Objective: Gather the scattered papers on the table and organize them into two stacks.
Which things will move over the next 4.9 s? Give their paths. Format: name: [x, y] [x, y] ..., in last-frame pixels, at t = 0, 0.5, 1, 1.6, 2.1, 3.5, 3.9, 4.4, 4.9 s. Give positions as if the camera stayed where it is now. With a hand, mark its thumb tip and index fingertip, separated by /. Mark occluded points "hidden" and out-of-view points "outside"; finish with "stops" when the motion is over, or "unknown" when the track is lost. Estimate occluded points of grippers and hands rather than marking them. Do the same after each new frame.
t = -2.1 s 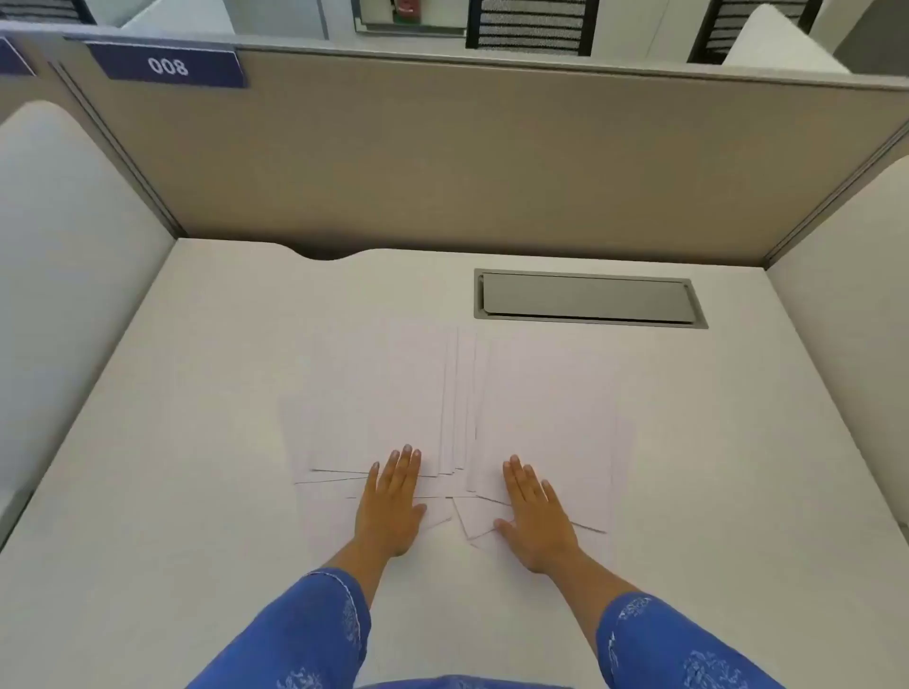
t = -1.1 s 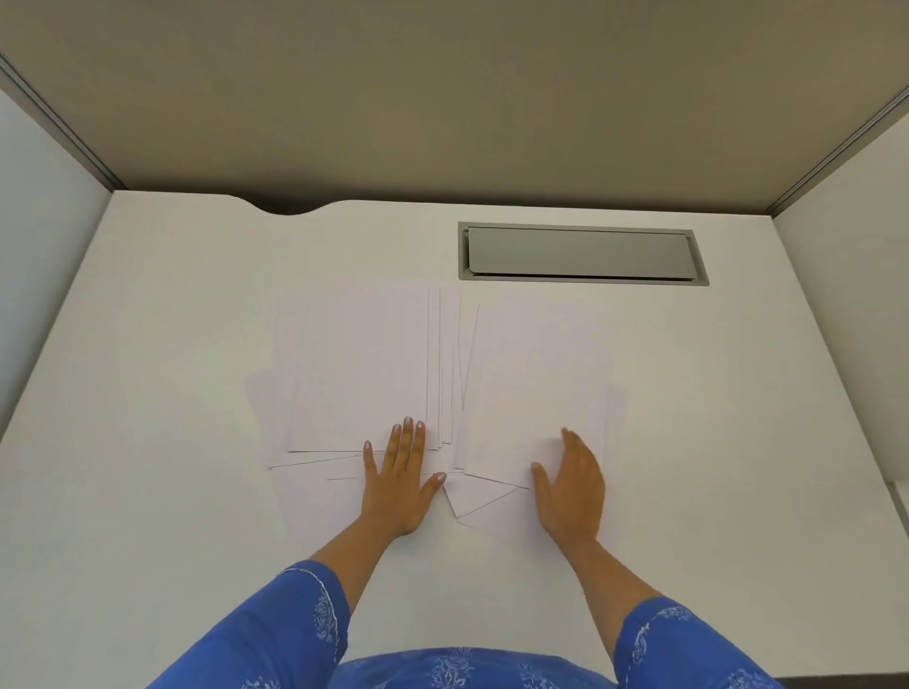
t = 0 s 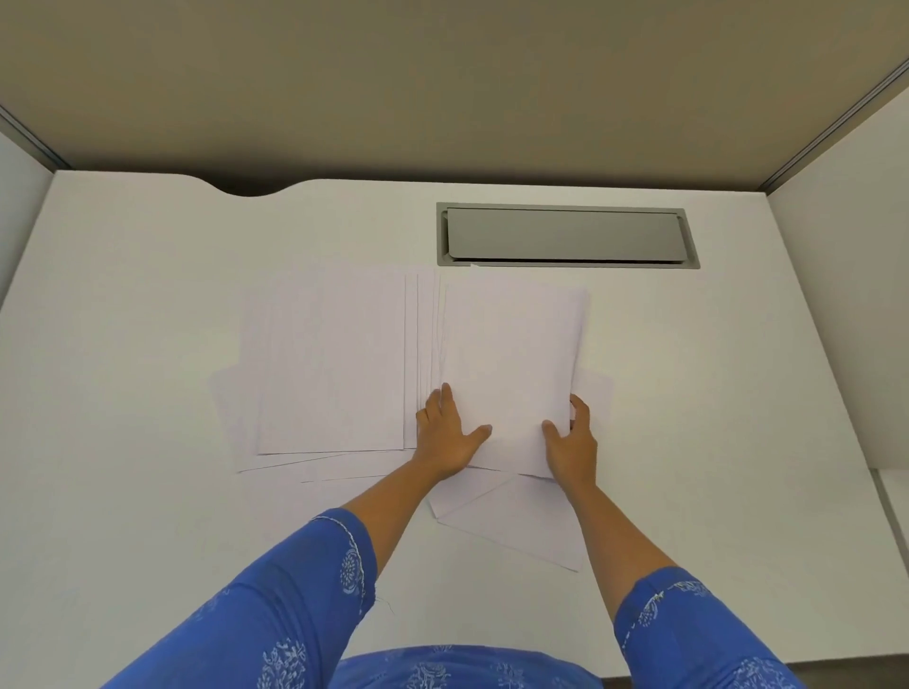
stack of white paper: [508, 376] [526, 365] [585, 373] [458, 422] [439, 416] [396, 382] [441, 406] [477, 429] [477, 428]
bunch of white paper sheets: [335, 358] [335, 358] [339, 367] [326, 377] [342, 392] stops
left hand: [487, 422]/[441, 384] [349, 388]/[285, 375] [360, 419]/[284, 398] [380, 424]/[343, 410] [401, 421]/[355, 409] [371, 387]/[321, 370] [424, 421]/[362, 392] [436, 447]/[391, 409] [408, 455]/[395, 417]
right hand: [548, 422]/[569, 400] [582, 415]/[592, 407] [619, 446]/[634, 443] [522, 461]/[536, 440] [474, 438]/[514, 414] [441, 383]/[466, 362] [482, 419]/[511, 400] [534, 433]/[545, 418] [520, 420]/[541, 403]

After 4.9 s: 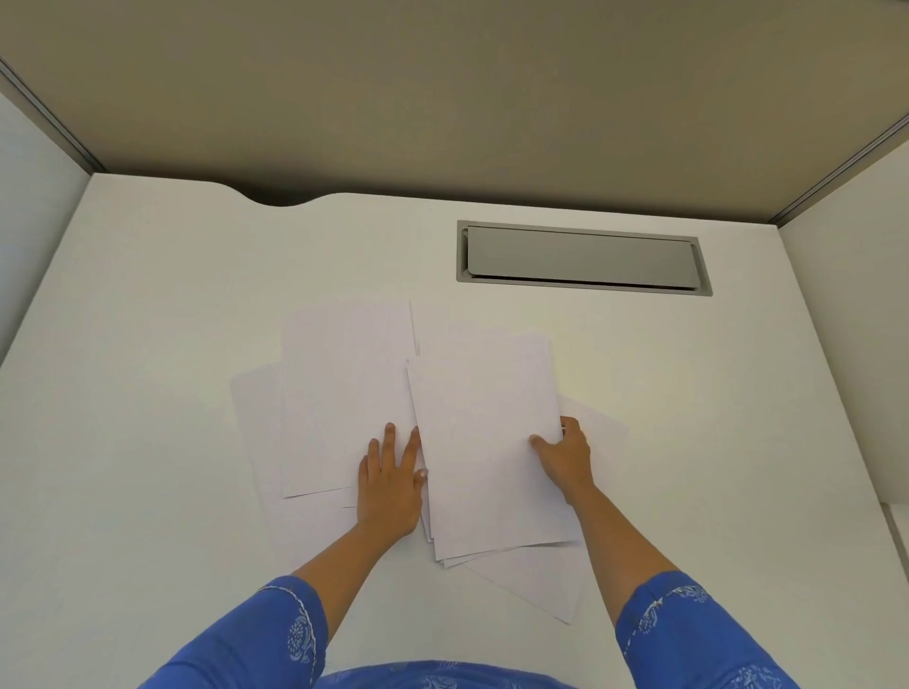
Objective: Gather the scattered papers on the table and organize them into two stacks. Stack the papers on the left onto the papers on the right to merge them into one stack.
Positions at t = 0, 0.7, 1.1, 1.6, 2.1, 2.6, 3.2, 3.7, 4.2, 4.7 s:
stack of white paper: [490, 443] [554, 493] [553, 505] [549, 500] [670, 431] [548, 428] [505, 418] [492, 412] [489, 406] [510, 406]
bunch of white paper sheets: [352, 393] [352, 393] [352, 393] [352, 393] [352, 393] [352, 393] [371, 397] [379, 400] [382, 400] [387, 401]
left hand: [422, 467]/[410, 428] [436, 461]/[410, 427] [485, 504]/[471, 450] [469, 489]/[464, 444] [476, 505]/[469, 451] [399, 449]/[368, 410] [361, 441]/[294, 406] [387, 422]/[314, 404] [378, 415]/[330, 413] [384, 419]/[349, 413]
right hand: [534, 436]/[554, 421] [611, 508]/[626, 500] [576, 520]/[612, 513] [581, 508]/[587, 502] [703, 472]/[720, 468] [593, 440]/[607, 429] [553, 432]/[576, 416] [518, 439]/[568, 411] [513, 440]/[561, 400] [490, 458]/[523, 412]

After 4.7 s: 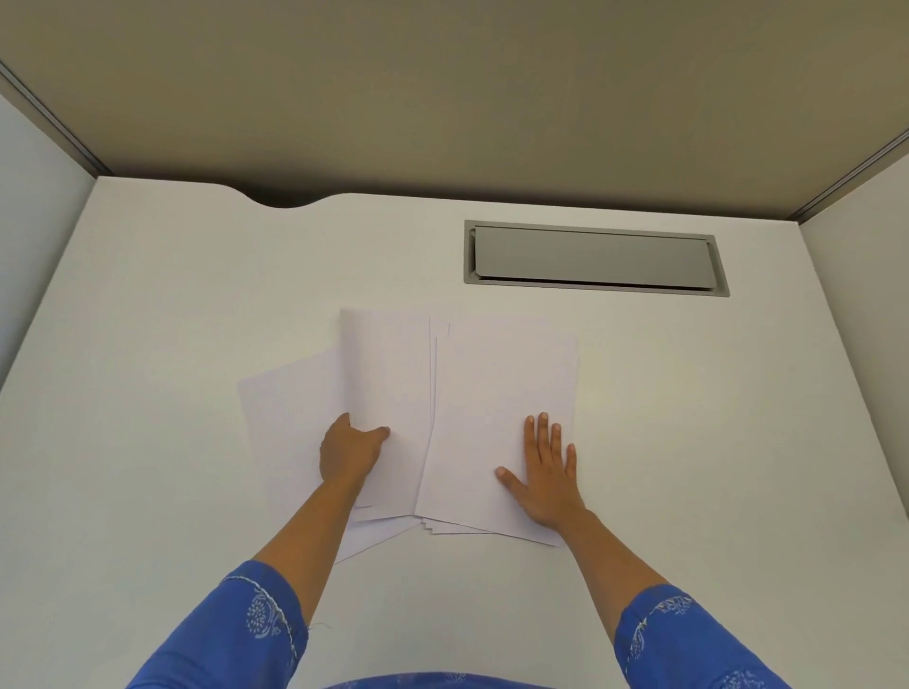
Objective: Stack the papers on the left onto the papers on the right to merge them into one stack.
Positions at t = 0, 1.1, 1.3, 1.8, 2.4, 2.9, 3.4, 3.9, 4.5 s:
bunch of white paper sheets: [392, 411] [363, 321] [459, 399] [504, 423] hidden hidden hidden hidden hidden
white paper sheet: [295, 452] [295, 452] [295, 452] [295, 452] [332, 449] [341, 449] [342, 432] [367, 340] [474, 425]
left hand: [390, 426]/[354, 419] [326, 369]/[296, 359] [405, 412]/[379, 396] [470, 451]/[430, 410] [345, 462]/[257, 459] [352, 462]/[262, 445] [285, 433]/[273, 426] [312, 345]/[301, 336] [434, 422]/[405, 388]
right hand: [498, 467]/[533, 419] [495, 466]/[533, 415] [543, 443]/[549, 416] [489, 489]/[521, 427] [484, 510]/[518, 440] [485, 510]/[518, 441] [485, 511]/[517, 441] [486, 511]/[519, 440] [567, 475]/[560, 439]

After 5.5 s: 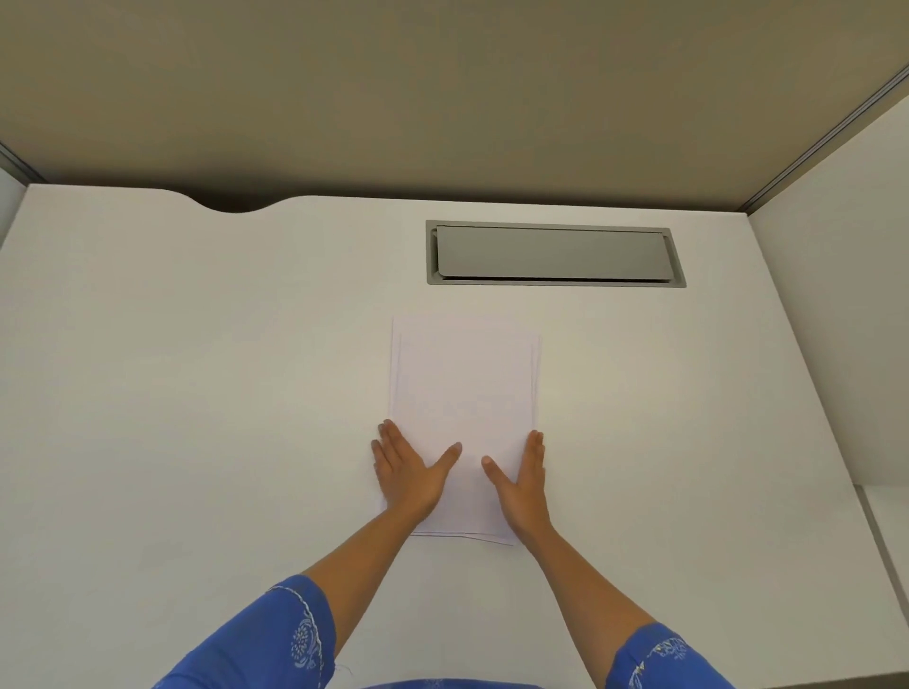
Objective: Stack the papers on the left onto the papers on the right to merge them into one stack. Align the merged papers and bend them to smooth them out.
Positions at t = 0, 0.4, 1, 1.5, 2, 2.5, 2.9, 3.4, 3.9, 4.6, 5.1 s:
stack of white paper: [463, 426] [461, 424] [463, 418] [458, 414] [456, 419] [418, 440] [414, 436] [414, 436] [407, 438] stops
left hand: [458, 444]/[382, 422] [459, 435]/[382, 402] [444, 400]/[373, 370] [440, 360]/[389, 325] [440, 428]/[380, 399] [428, 424]/[393, 366] [372, 426]/[305, 410] [382, 466]/[318, 480] [361, 432]/[295, 430] [374, 400]/[364, 370] [398, 416]/[397, 357]
right hand: [486, 457]/[535, 430] [495, 437]/[541, 410] [513, 393]/[545, 375] [500, 380]/[535, 359] [476, 449]/[525, 426] [381, 484]/[412, 503] [478, 444]/[518, 431] [484, 445]/[525, 428] [453, 469]/[494, 408] [460, 502]/[437, 462] [489, 490]/[461, 466]

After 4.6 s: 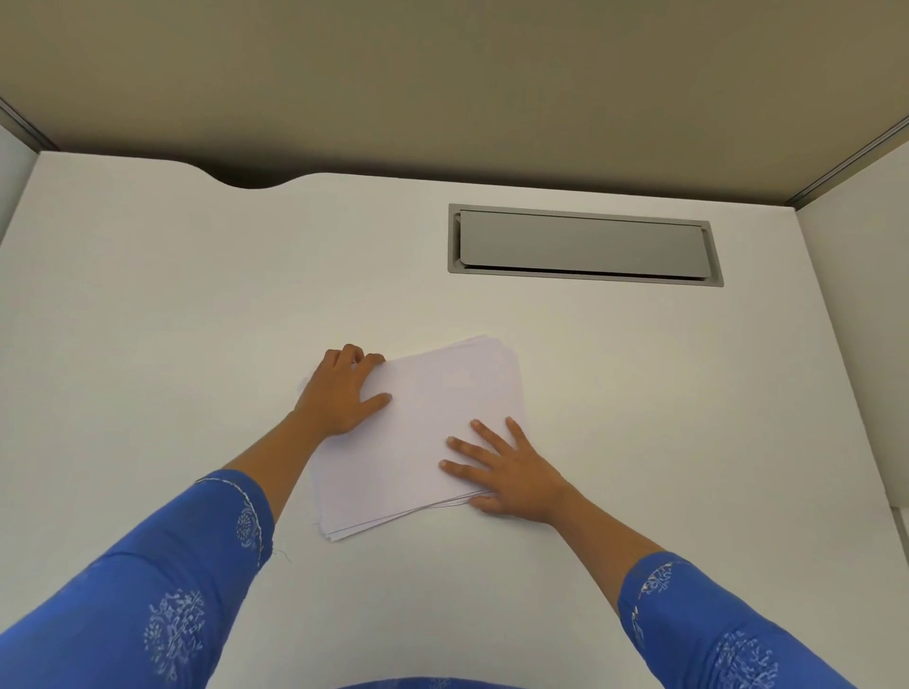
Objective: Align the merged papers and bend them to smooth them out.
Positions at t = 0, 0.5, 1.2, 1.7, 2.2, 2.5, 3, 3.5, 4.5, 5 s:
stack of white paper: [415, 435] [420, 437] [423, 437] [414, 440] [427, 432] [425, 432] [429, 432] [450, 382] [448, 384] [446, 390]
left hand: [388, 394]/[379, 361] [412, 411]/[414, 349] [340, 375]/[347, 365] [335, 429]/[279, 433] [349, 418]/[316, 406] [339, 422]/[311, 410] [336, 421]/[316, 403] [362, 391]/[357, 373] [321, 354]/[332, 384] [327, 353]/[329, 344]
right hand: [473, 503]/[451, 461] [504, 492]/[476, 466] [394, 523]/[355, 517] [491, 430]/[518, 402] [511, 411]/[528, 411] [500, 415]/[525, 408] [510, 410]/[512, 398] [533, 399]/[537, 381] [578, 376]/[568, 370] [592, 390]/[577, 376]

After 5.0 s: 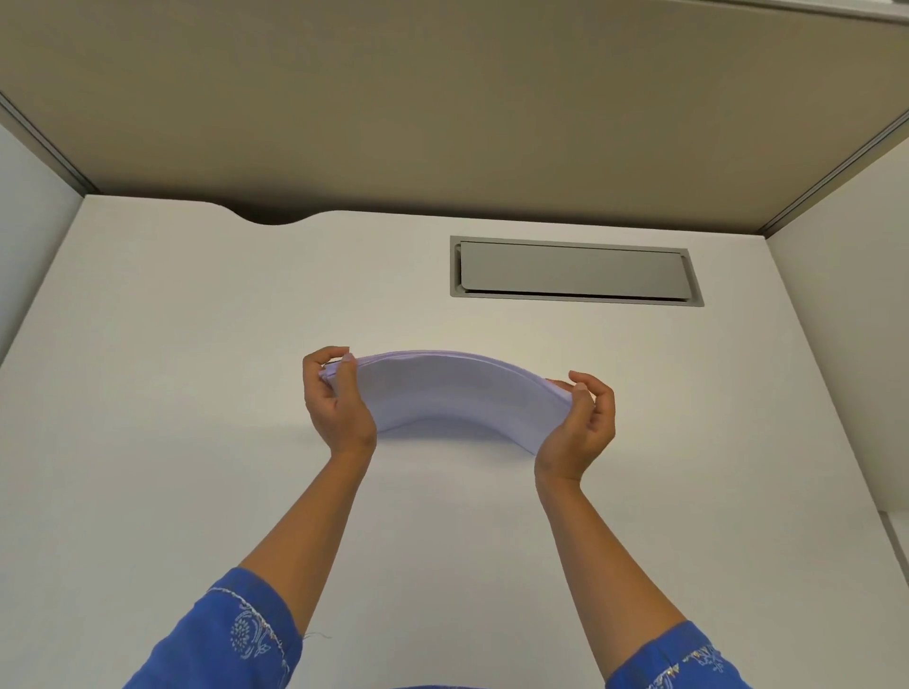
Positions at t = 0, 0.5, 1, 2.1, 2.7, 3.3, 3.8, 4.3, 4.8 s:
stack of white paper: [452, 392] [452, 387] [442, 386] [455, 373] [433, 429] [437, 418] [436, 421] [450, 420] [445, 416]
left hand: [347, 359]/[348, 353] [351, 340]/[361, 366] [330, 344]/[346, 368] [379, 375]/[369, 360] [373, 431]/[366, 446] [404, 487]/[368, 458] [414, 518]/[361, 447] [402, 514]/[363, 436] [401, 509]/[362, 441]
right hand: [583, 390]/[569, 379] [583, 377]/[570, 368] [526, 396]/[535, 368] [514, 389]/[525, 375] [486, 448]/[484, 436] [476, 445]/[506, 401] [460, 516]/[505, 424] [462, 520]/[522, 441] [470, 521]/[512, 432]

